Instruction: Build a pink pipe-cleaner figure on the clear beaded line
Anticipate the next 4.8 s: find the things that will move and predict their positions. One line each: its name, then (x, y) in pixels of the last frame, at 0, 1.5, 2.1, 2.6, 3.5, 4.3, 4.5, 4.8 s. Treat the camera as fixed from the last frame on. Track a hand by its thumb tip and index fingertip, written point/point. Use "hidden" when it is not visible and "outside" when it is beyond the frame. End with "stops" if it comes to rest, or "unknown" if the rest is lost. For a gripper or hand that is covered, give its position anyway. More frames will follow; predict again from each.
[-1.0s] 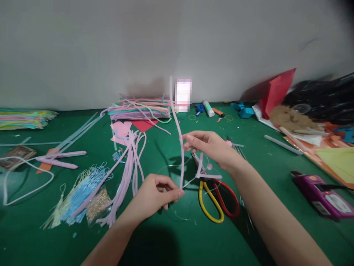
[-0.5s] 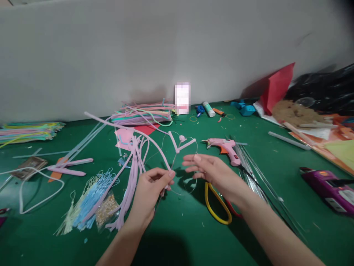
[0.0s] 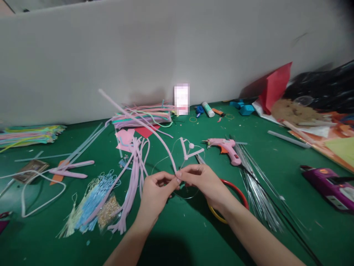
long pink pipe cleaner: (147, 126) (131, 148) (142, 146) (142, 141) (145, 145) (143, 148) (142, 149) (143, 146)
wire frame figure with pink beads and V shape: (183, 164) (178, 175) (181, 174) (185, 172) (187, 173) stops
left hand: (180, 177)/(179, 183) (172, 172)/(168, 181) (155, 164)/(157, 166) (134, 162)/(135, 182) (159, 164)/(163, 167) (171, 177)/(170, 169) (172, 175)/(169, 176) (153, 166)/(150, 177)
right hand: (175, 174)/(177, 178) (173, 192)/(176, 192) (175, 193)/(180, 194) (179, 191)/(186, 193) (181, 195)/(188, 196) (181, 202)/(188, 198) stops

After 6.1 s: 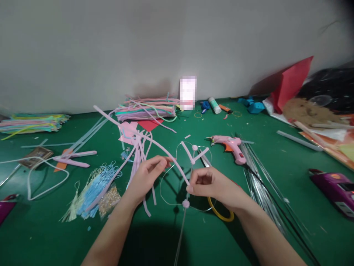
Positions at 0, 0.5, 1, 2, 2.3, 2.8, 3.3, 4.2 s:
long pink pipe cleaner: (148, 139) (147, 141) (149, 139) (198, 89) (197, 89) (198, 90) (194, 90) (195, 91)
wire frame figure with pink beads and V shape: (191, 170) (191, 171) (192, 171) (212, 158) stops
left hand: (167, 160)/(172, 166) (163, 161)/(164, 167) (144, 149)/(144, 153) (175, 176)/(187, 159) (177, 177)/(189, 157) (177, 177)/(192, 159) (176, 175)/(189, 157) (177, 176)/(185, 168)
right hand: (185, 195)/(192, 192) (185, 198)/(192, 194) (186, 197)/(192, 194) (203, 179)/(204, 177) (204, 178)/(204, 175) stops

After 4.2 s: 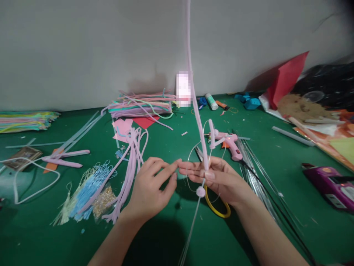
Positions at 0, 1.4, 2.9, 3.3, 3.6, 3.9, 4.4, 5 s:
long pink pipe cleaner: (191, 85) (149, 133) (139, 146) (141, 147) (140, 146) (142, 147) (137, 140) (140, 143)
wire frame figure with pink beads and V shape: (210, 155) (194, 161) (182, 171) (182, 171) (182, 171) (182, 171) (182, 170) (180, 169)
left hand: (174, 174)/(182, 166) (144, 152)/(151, 155) (169, 163)/(166, 170) (168, 165)/(166, 170) (168, 165)/(165, 170) (168, 165)/(166, 170) (169, 163)/(167, 166) (165, 160)/(163, 166)
right hand: (203, 175)/(204, 174) (186, 179)/(192, 181) (176, 192)/(184, 193) (176, 191)/(183, 192) (176, 192)/(183, 192) (176, 193)/(183, 192) (176, 190)/(183, 192) (175, 187)/(179, 185)

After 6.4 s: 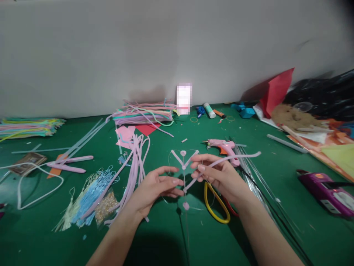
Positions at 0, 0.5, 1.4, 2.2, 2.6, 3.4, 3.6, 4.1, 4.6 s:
long pink pipe cleaner: (220, 160) (219, 158) (218, 158) (222, 157) (219, 157) (241, 166) (243, 170) (225, 162) (237, 168)
wire frame figure with pink beads and V shape: (184, 175) (181, 171) (182, 168) (177, 168) (178, 167) (177, 167) (176, 167) (175, 167) (179, 165)
left hand: (181, 178)/(178, 170) (179, 179)/(176, 177) (119, 152)/(118, 150) (193, 172)/(188, 175) (190, 173)/(188, 174) (188, 172)/(185, 175) (187, 172)/(184, 175) (191, 172)/(185, 172) (197, 167)/(190, 172)
right hand: (197, 166)/(192, 160) (194, 170)/(190, 159) (196, 169)/(195, 172) (190, 171)/(189, 172) (191, 169)/(191, 170) (193, 168)/(191, 172) (193, 168)/(191, 171) (198, 164)/(192, 163) (197, 167)/(197, 168)

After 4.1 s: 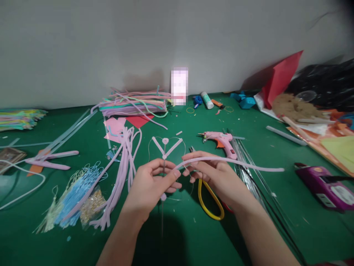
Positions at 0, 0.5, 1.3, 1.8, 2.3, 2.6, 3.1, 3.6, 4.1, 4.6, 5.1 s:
long pink pipe cleaner: (221, 159) (235, 166) (189, 212) (141, 201) (137, 200) (130, 199) (121, 197) (119, 190) (120, 189) (119, 192) (116, 194)
wire frame figure with pink beads and V shape: (164, 164) (169, 162) (166, 161) (167, 161) (169, 162) (162, 161) (159, 158) stops
scissors with red and yellow handles: (209, 193) (209, 193) (209, 193) (209, 193) (209, 193) (209, 193) (207, 177) (221, 195) (199, 211) (195, 207) (194, 204)
left hand: (182, 170)/(176, 170) (189, 165)/(181, 170) (187, 165)/(178, 169) (187, 167)/(178, 168) (186, 172)/(181, 170) (177, 164)/(174, 165) (172, 162)/(170, 163) (168, 160)/(168, 164) (168, 160)/(168, 164) (167, 161)/(168, 165) (170, 163)/(170, 168)
right hand: (190, 161)/(183, 159) (188, 165)/(189, 166) (184, 166)/(185, 167) (185, 163)/(184, 169) (185, 165)/(186, 169) (197, 154)/(189, 157) (211, 190)/(215, 174) (269, 231)/(211, 199) (225, 233)/(186, 214) (188, 204)/(182, 212) (185, 205)/(182, 208)

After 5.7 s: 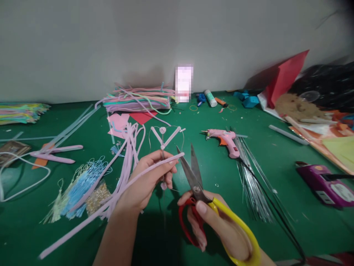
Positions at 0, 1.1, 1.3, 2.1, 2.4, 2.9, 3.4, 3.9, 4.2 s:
long pink pipe cleaner: (117, 197) (113, 199) (116, 202) (174, 222) stops
wire frame figure with pink beads and V shape: (163, 154) (163, 155) (163, 155) (159, 152) (157, 152) stops
scissors with red and yellow handles: (200, 196) (200, 198) (201, 199) (219, 187) (206, 167) (208, 183) stops
left hand: (177, 159)/(174, 166) (177, 160)/(175, 167) (178, 161)/(176, 167) (171, 156)/(170, 161) (170, 154)/(169, 159) stops
right hand: (195, 199)/(180, 206) (190, 199)/(192, 214) (187, 202)/(194, 215) (205, 193)/(206, 192) (206, 175)/(208, 163) (174, 147)/(173, 153) (171, 149)/(174, 154) stops

